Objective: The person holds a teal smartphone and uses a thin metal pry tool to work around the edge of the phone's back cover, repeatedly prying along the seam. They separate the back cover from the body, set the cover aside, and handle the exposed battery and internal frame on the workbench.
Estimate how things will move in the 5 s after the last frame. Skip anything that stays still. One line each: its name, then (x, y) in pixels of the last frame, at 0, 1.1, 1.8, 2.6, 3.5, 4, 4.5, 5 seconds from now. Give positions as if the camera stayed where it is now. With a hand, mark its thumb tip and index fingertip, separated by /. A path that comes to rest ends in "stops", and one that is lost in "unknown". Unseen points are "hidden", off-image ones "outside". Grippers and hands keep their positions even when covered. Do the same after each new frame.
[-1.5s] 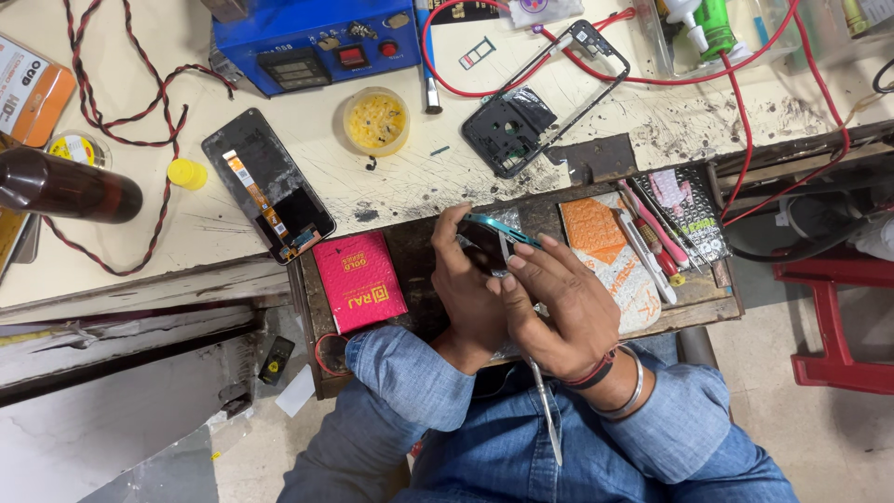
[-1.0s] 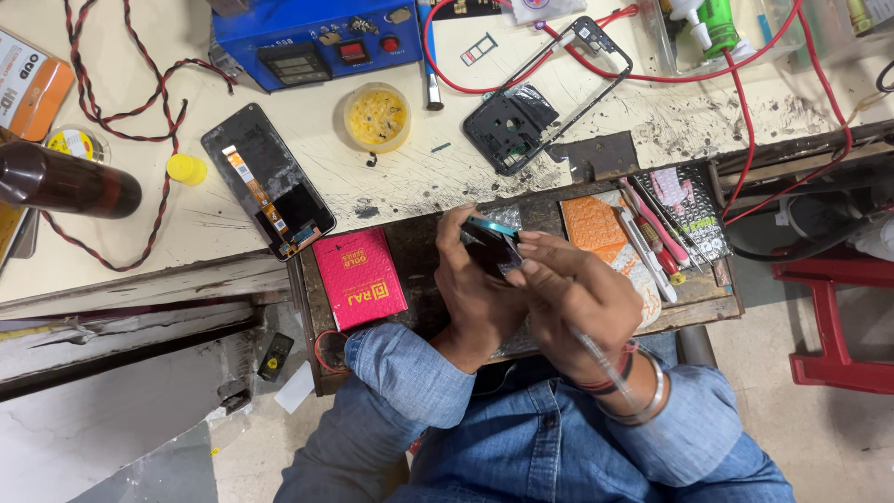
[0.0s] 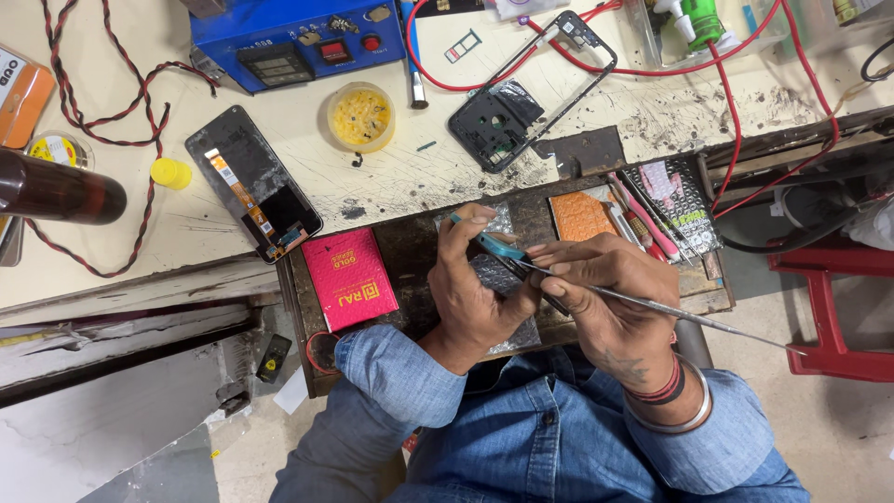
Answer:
thin metal pry tool: (662, 309) (597, 376) (650, 328) (667, 310) (674, 296) (623, 354) (610, 319) (648, 290)
left hand: (551, 286)/(480, 217) (547, 274)/(487, 224) (551, 277)/(500, 210) (548, 293)/(503, 210) (551, 285)/(503, 214) (542, 272)/(497, 217) (540, 264)/(493, 207) (534, 266)/(493, 206)
right hand: (547, 279)/(562, 277) (517, 316)/(540, 300) (547, 292)/(561, 281) (557, 283)/(567, 277) (555, 280)/(568, 276) (536, 298)/(549, 289) (548, 290)/(562, 282) (552, 274)/(567, 263)

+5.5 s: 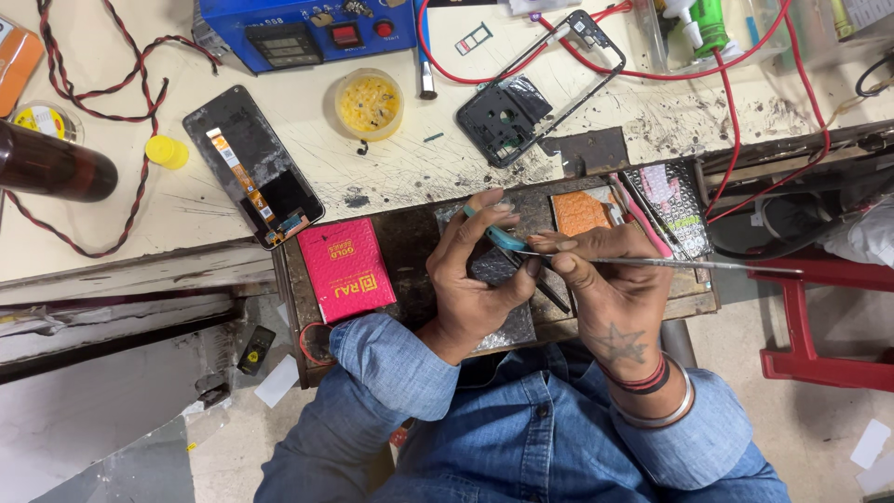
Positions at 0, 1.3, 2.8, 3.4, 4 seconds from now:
black smartphone body with battery: (514, 260) (515, 269) (515, 250) (520, 240) (497, 267)
teal phone back cover: (507, 242) (523, 252) (545, 247) (559, 223) (616, 201)
thin metal pry tool: (668, 263) (678, 294) (570, 171) (557, 191) (545, 210)
left hand: (540, 260)/(505, 203) (555, 277)/(527, 218) (555, 275)/(516, 179) (505, 224)/(493, 173) (461, 231)/(469, 193)
right hand: (558, 257)/(568, 252) (575, 280)/(583, 273) (545, 303)/(540, 219) (567, 273)/(552, 204) (624, 234)/(600, 210)

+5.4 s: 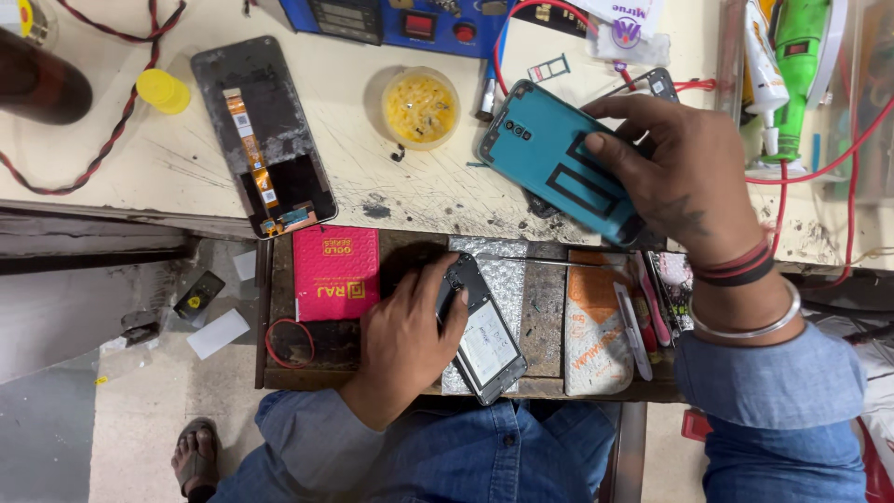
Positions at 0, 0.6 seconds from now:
left hand: (463, 293)/(451, 252) (453, 291)/(431, 265)
right hand: (592, 142)/(600, 111) (600, 300)/(608, 288)

